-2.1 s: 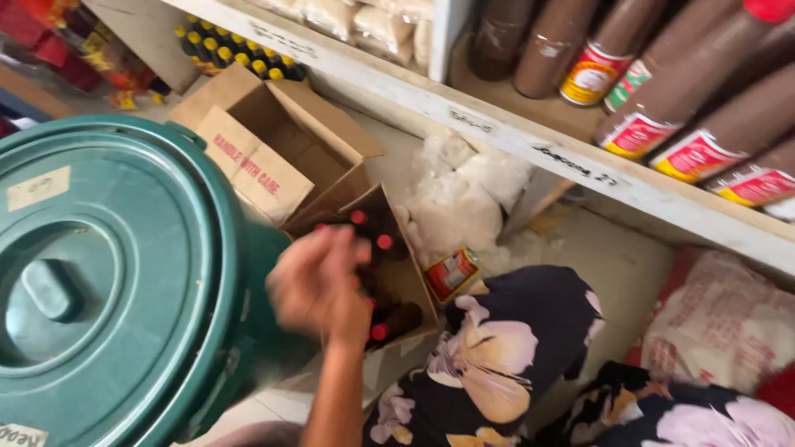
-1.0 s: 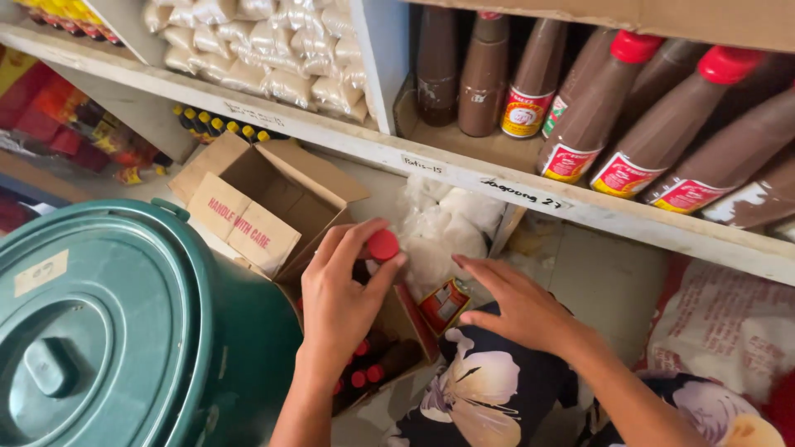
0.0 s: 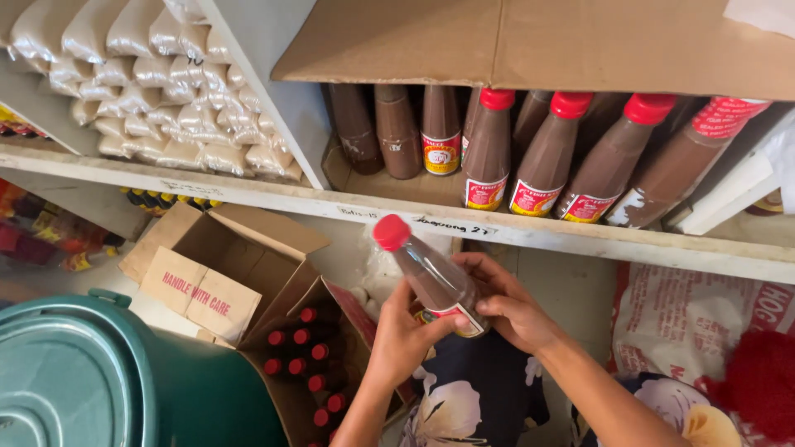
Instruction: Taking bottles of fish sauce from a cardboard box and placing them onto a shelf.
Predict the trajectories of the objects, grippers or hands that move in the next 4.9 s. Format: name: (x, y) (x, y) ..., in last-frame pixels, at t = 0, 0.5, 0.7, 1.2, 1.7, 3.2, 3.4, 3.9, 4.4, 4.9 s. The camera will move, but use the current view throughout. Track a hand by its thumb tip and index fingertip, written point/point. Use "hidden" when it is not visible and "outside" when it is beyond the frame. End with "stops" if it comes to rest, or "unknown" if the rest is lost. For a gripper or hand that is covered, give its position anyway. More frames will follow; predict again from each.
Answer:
red-capped fish sauce bottle: (431, 276) (387, 151) (399, 148) (426, 137) (437, 147) (438, 151) (427, 144) (440, 148) (431, 142) (431, 142)
left hand: (464, 319)/(443, 273) (435, 168)/(388, 145) (442, 170)/(393, 147) (450, 176)/(399, 129) (449, 192)/(413, 133) (443, 199)/(413, 152) (443, 198)/(408, 160) (448, 198)/(408, 155) (334, 255)/(335, 248) (326, 338)/(307, 317)
right hand: (483, 310)/(455, 263) (461, 283)/(452, 244) (460, 283)/(452, 246) (455, 289)/(446, 256) (444, 286)/(437, 255) (514, 249)/(506, 236) (573, 223)/(597, 207) (591, 221)/(622, 211) (531, 244)/(518, 252) (421, 311)/(409, 302)

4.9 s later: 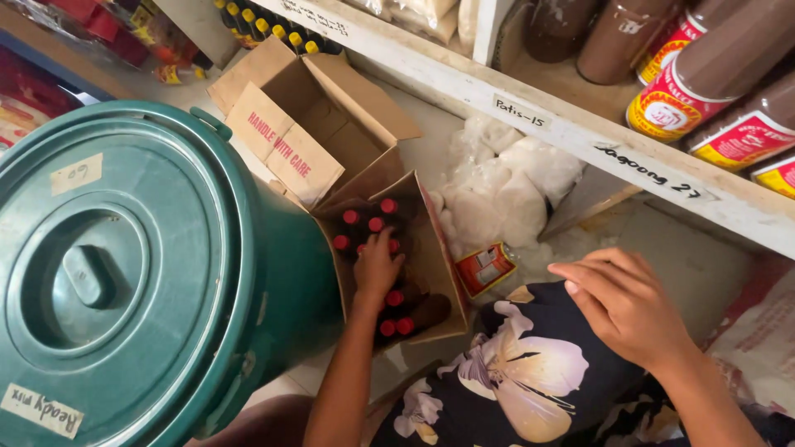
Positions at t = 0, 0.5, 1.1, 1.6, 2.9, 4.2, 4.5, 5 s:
red-capped fish sauce bottle: hidden (395, 238) (606, 274) (644, 250) (655, 15) (677, 25) (659, 29) (644, 25)
left hand: (403, 255)/(390, 228) (400, 240)/(397, 222) (621, 275)/(618, 205) (632, 309)/(617, 223) (626, 94)/outside (638, 117)/outside (638, 108)/(615, 6) (635, 106)/(591, 27)
right hand: (569, 286)/(556, 270) (570, 288)/(564, 258) (564, 318)/(595, 243) (607, 299)/(655, 234) (598, 267)/(620, 218) outside outside (655, 158)/(665, 109)

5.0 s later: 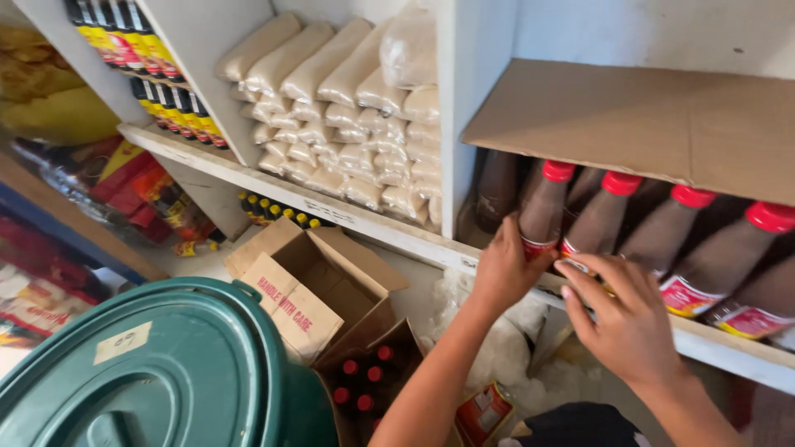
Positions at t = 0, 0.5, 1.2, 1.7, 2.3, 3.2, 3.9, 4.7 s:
red-capped fish sauce bottle: (544, 211) (542, 214) (544, 218) (545, 216) (549, 218) (559, 220) stops
red-capped fish sauce bottle: hidden hidden hidden hidden hidden (417, 370) (412, 351) (417, 350)
left hand: (557, 254)/(517, 210) (553, 257)/(524, 219) (554, 261)/(524, 217) (553, 260)/(522, 215) (551, 272)/(521, 209) (535, 404)/(536, 379) (417, 363)/(394, 340) (426, 352)/(412, 326)
right hand: (568, 289)/(562, 261) (561, 316)/(561, 284) (546, 285)/(566, 236) (548, 278)/(560, 240) (581, 330)/(584, 316) (599, 408)/(590, 392) (589, 407)/(586, 393) (584, 411)/(577, 380)

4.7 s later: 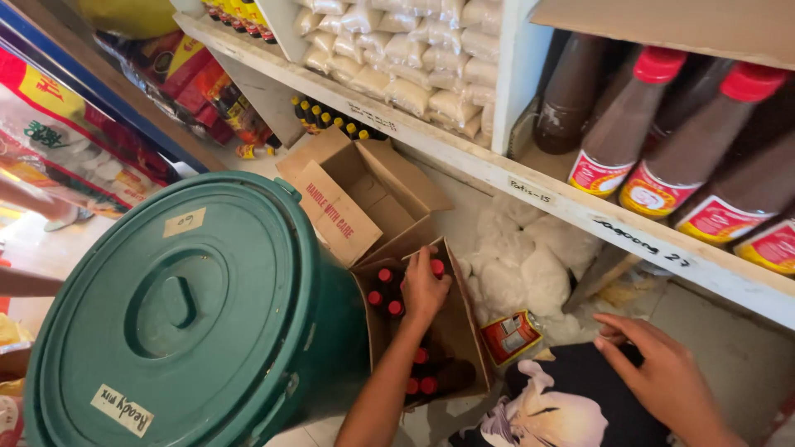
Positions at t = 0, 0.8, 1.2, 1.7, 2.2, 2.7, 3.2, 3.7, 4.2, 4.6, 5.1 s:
red-capped fish sauce bottle: (436, 271) (646, 339) (618, 298) (589, 261) (522, 155) (545, 119) (562, 106) (550, 102) (556, 97) stops
flat brown cardboard sheet: (696, 22) (696, 22) (696, 22) (696, 22) (696, 22) (696, 22) (696, 22) outside outside outside outside
left hand: (446, 276)/(434, 250) (637, 342)/(632, 263) (609, 338)/(585, 286) (601, 309)/(567, 260) (554, 186)/(502, 134) (553, 162)/(508, 104) (557, 166)/(523, 87) (553, 166)/(517, 88) (554, 165)/(517, 91) (561, 160)/(525, 90) (559, 167)/(536, 102)
right hand: (602, 346)/(601, 316) (583, 366)/(615, 304) (593, 337)/(626, 279) (579, 325)/(621, 269) (556, 334)/(585, 270) (562, 336)/(586, 277) (596, 261)/(618, 209) (620, 65)/(626, 29) (623, 41)/(625, 20) (620, 55)/(616, 24) (619, 66)/(616, 35)

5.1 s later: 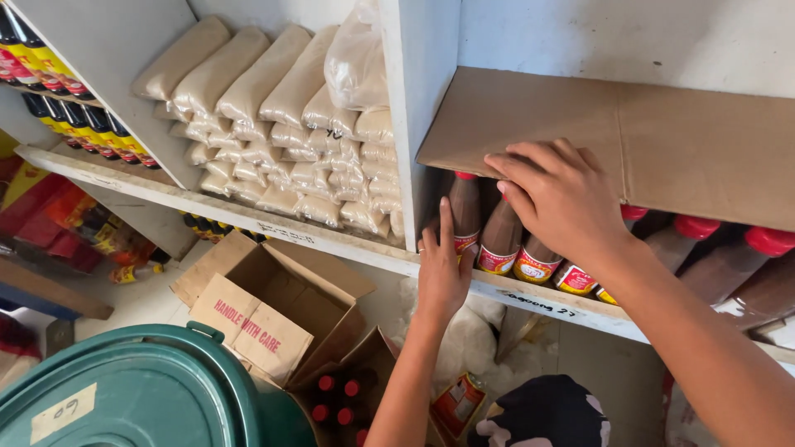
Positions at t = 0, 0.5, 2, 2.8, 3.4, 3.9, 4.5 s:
red-capped fish sauce bottle: (463, 214) (461, 214) (463, 219) (472, 222) (482, 228) (478, 227) (469, 222)
flat brown cardboard sheet: (621, 139) (619, 140) (648, 153) stops
left hand: (473, 248)/(441, 200) (474, 247)/(434, 205) (469, 249)/(435, 218) (468, 250)/(434, 217) (473, 254)/(437, 218) (465, 252)/(432, 218) (385, 341)/(373, 316)
right hand: (503, 183)/(494, 160) (504, 187)/(493, 163) (520, 155)/(526, 113) (693, 198)/(705, 149) (602, 388)/(589, 383) outside/(576, 439) outside/(573, 434)

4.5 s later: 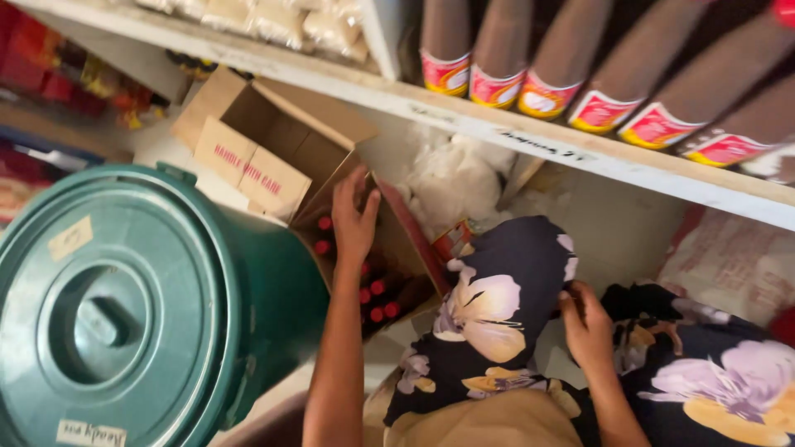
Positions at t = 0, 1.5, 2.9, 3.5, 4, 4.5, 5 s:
red-capped fish sauce bottle: hidden (403, 205) (518, 179) outside outside outside outside
left hand: (377, 196)/(363, 169) (402, 218)/(381, 175) (480, 214)/(487, 165) outside outside outside outside
right hand: (565, 297)/(567, 286) (516, 278)/(522, 227) (519, 252)/(545, 174) outside outside outside outside

